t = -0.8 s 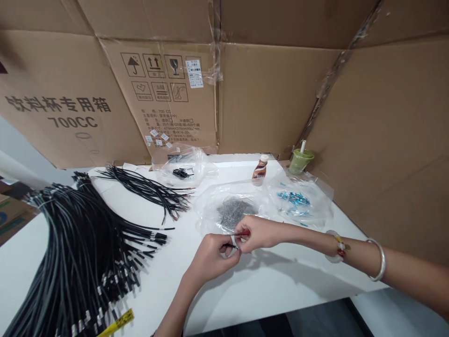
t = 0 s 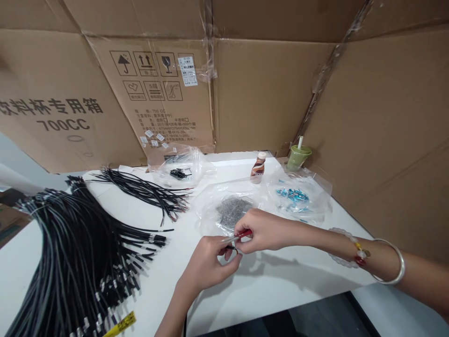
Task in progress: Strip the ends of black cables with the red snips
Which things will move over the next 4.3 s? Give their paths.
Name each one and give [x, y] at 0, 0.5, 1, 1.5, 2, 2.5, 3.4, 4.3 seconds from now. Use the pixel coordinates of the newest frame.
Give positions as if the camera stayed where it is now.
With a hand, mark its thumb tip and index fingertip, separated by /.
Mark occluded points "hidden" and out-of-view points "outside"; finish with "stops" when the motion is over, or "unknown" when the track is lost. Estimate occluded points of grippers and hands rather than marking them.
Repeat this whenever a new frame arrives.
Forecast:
red snips: [242, 235] [231, 253] [235, 227] [248, 218] [252, 235] [259, 229] [257, 244] [306, 183]
black cable: [224, 249] [224, 249] [227, 248] [226, 240] [226, 239] [235, 239] [195, 282] [217, 239]
left hand: [234, 257]/[230, 262] [232, 259]/[224, 260] [233, 257]/[227, 260] [239, 246]/[227, 253] [240, 238]/[230, 249] [233, 234]/[233, 255] [231, 236]/[237, 230] [224, 237]/[224, 238]
right hand: [242, 248]/[248, 250] [243, 254]/[244, 253] [240, 252]/[245, 247] [234, 236]/[237, 234] [235, 238]/[234, 238] [240, 236]/[243, 239] [238, 237]/[244, 250] [305, 181]/[310, 189]

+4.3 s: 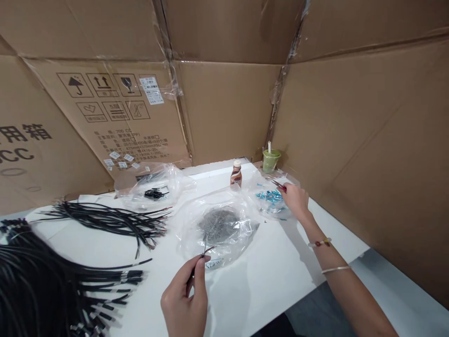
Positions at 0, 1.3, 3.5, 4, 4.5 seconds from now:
red snips: [280, 186] [225, 280] hidden hidden outside
black cable: [198, 263] [198, 295] hidden hidden [313, 318]
left hand: [204, 259]/[206, 260] [201, 297]/[209, 287] outside outside outside/[250, 309]
right hand: [279, 184]/[284, 191] [197, 280]/[196, 284] unknown

